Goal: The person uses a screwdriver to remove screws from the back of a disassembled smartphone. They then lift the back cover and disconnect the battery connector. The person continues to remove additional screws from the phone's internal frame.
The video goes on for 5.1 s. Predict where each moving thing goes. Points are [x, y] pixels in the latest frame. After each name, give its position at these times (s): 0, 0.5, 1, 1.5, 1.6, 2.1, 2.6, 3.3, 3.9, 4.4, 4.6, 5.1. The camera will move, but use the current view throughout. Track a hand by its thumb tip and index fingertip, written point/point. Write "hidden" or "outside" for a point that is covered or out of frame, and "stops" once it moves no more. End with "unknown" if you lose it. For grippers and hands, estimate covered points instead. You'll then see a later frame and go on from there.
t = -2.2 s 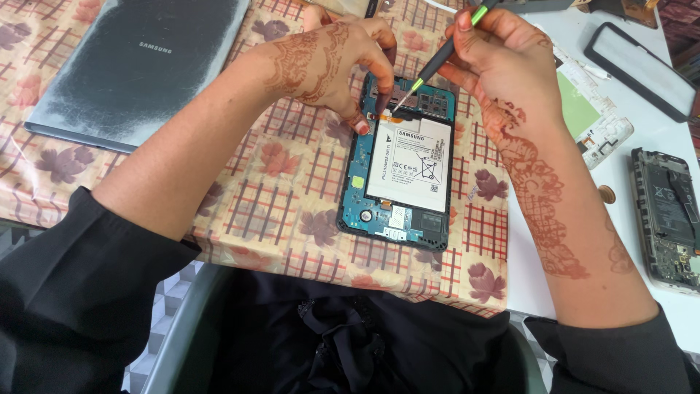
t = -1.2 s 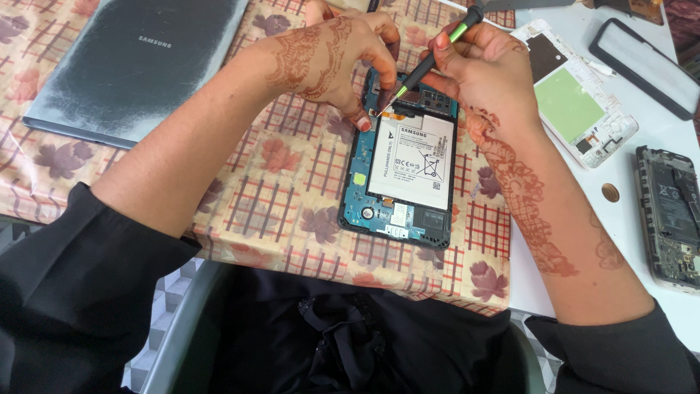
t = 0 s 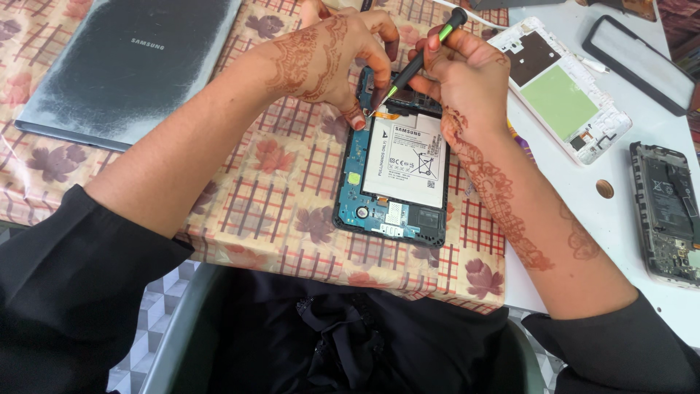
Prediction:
green and black precision screwdriver: [416, 65] [418, 54] [450, 36] [490, 12] [489, 33] [490, 54] [494, 84] [494, 70] [392, 62] [387, 57] [380, 60] [382, 56]
left hand: [351, 133]/[376, 94] [352, 130]/[372, 91] [352, 130]/[374, 91] [380, 128]/[377, 102] [385, 129]/[378, 100] [377, 126]/[386, 78] [378, 51]/[361, 28] [283, 79]/[298, 54] [300, 87]/[308, 56] [291, 93]/[303, 73] [291, 92]/[303, 74] [289, 93]/[301, 68]
right hand: [430, 60]/[428, 43] [435, 29]/[430, 27] [478, 1]/outside [488, 24]/[492, 9] [483, 40]/[492, 24] [496, 56]/[502, 41] [514, 102]/[515, 73] [504, 84]/[496, 54] [397, 72]/[432, 3] [387, 67]/[432, 24] [379, 64]/[424, 29] [380, 63]/[424, 28]

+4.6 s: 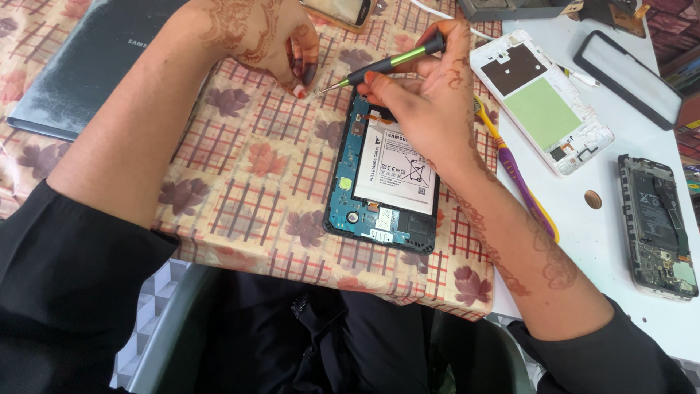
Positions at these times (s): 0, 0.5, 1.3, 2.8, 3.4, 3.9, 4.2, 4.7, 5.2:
green and black precision screwdriver: [380, 68] [381, 65] [421, 76] [367, 145] [367, 144] [367, 144] [369, 142] [371, 138] [421, 92]
left hand: [292, 97]/[304, 80] [290, 99]/[303, 74] [329, 107]/[322, 77] [336, 136]/[331, 109] [337, 137]/[331, 110] [335, 138]/[332, 114] [336, 140]/[330, 116] [338, 144]/[332, 118] [340, 198]/[403, 113]
right hand: [379, 72]/[422, 39] [379, 70]/[422, 38] [428, 75]/[430, 30] [375, 150]/[366, 96] [376, 151]/[368, 96] [377, 150]/[368, 94] [378, 152]/[371, 94] [380, 145]/[372, 85] [433, 88]/outside

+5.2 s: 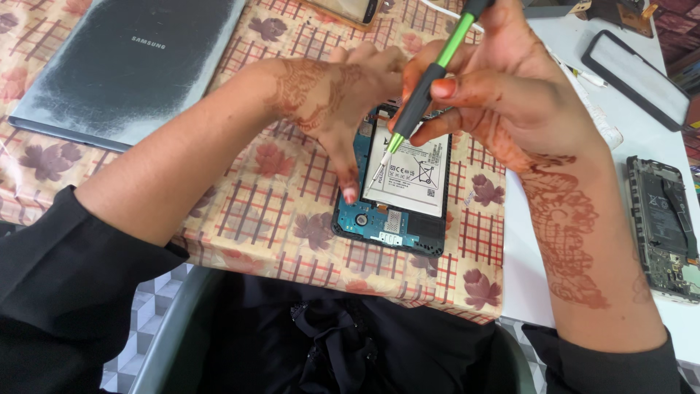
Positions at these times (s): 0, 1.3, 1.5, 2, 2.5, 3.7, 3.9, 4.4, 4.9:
green and black precision screwdriver: [427, 90] [466, 161] [469, 169] [460, 182] [457, 187] [429, 245] [435, 248] [440, 251] [445, 248]
left hand: [340, 196]/[405, 111] [336, 218]/[433, 133] [334, 213]/[427, 142] [336, 216]/[426, 141] [339, 216]/[427, 142] [357, 230]/[441, 146] [358, 231]/[441, 147] [355, 234]/[439, 152] [362, 237]/[442, 154]
right hand: [439, 86]/outside [457, 184]/[501, 91] [453, 191]/[512, 97] [440, 210]/[498, 115] [437, 217]/[494, 126] [431, 259]/[467, 228] [418, 265]/[452, 247] [411, 285]/[433, 239] [426, 265]/[509, 229]

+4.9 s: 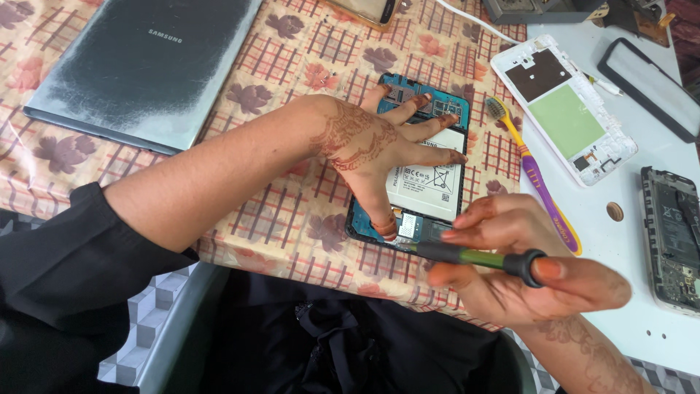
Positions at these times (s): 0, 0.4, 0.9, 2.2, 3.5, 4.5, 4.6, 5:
green and black precision screwdriver: [462, 255] [465, 240] [461, 225] [497, 134] [396, 53] [405, 48] stops
left hand: [373, 240]/[456, 159] [373, 243]/[457, 159] [378, 248]/[457, 159] [329, 25]/outside [308, 88]/[292, 76] [313, 84]/[330, 74] [312, 82]/[331, 73] [324, 89]/[337, 67]
right hand: [440, 271]/[529, 239] [424, 259]/[537, 219] [444, 242]/[518, 199] [491, 139]/[551, 96] [395, 59]/[455, 19] [409, 55]/[471, 19] [410, 54]/[472, 18] [414, 53]/[474, 19]

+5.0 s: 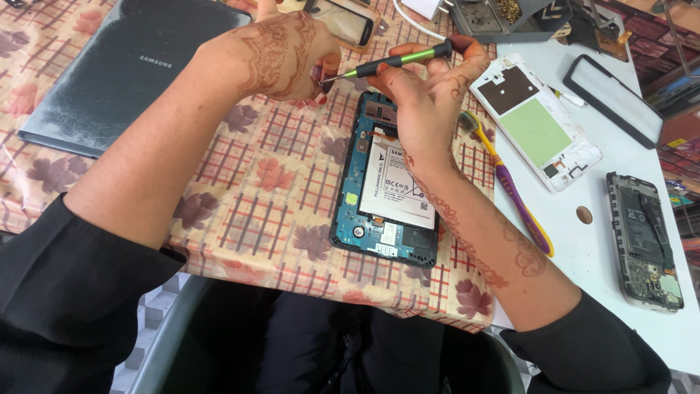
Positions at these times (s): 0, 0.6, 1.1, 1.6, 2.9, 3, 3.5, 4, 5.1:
green and black precision screwdriver: [387, 63] [392, 63] [387, 68] [395, 67] [405, 174] [406, 173] [406, 173] [433, 212] [452, 209]
left hand: [310, 103]/[323, 82] [310, 89]/[316, 85] [296, 91]/[312, 72] [310, 82]/[325, 60] [384, 247]/[408, 193] [383, 246]/[408, 191] [386, 246]/[403, 193] [384, 253]/[452, 146] [381, 255]/[442, 155]
right hand: [393, 68]/[447, 37] [397, 69]/[450, 38] [388, 73]/[440, 29] [392, 70]/[447, 7] [413, 191]/[409, 103] [412, 189]/[408, 102] [411, 190]/[407, 103] [437, 238]/[464, 150] [487, 184]/[528, 156]

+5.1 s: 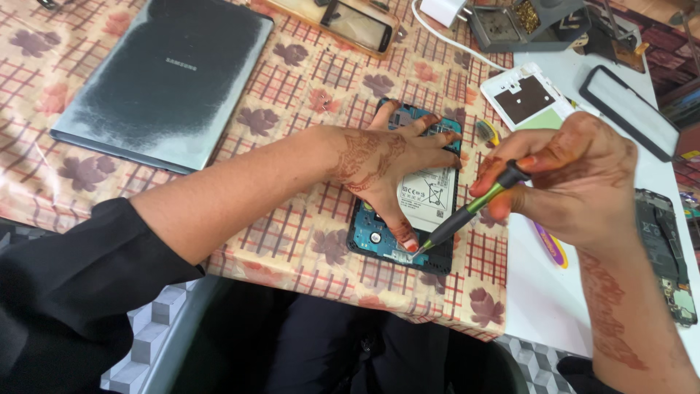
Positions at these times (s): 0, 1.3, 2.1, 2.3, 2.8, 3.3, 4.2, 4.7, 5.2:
green and black precision screwdriver: [467, 213] [454, 244] [459, 222] [470, 209] [493, 125] [400, 137] [411, 131] [467, 106] [491, 104]
left hand: [395, 257]/[455, 162] [388, 260]/[455, 187] [388, 262]/[457, 187] [386, 260]/[458, 187] [380, 118]/[385, 83] [327, 71]/[339, 48] [324, 97]/[346, 92] [365, 158]/[379, 78] [367, 174]/[386, 94]
right hand: [501, 191]/[542, 165] [448, 288]/[481, 212] [449, 243]/[519, 180] [469, 210]/[552, 161] [505, 130]/[533, 120] [421, 159]/[409, 144] [435, 149]/[427, 126] [490, 114]/[492, 104] [508, 102]/[520, 100]

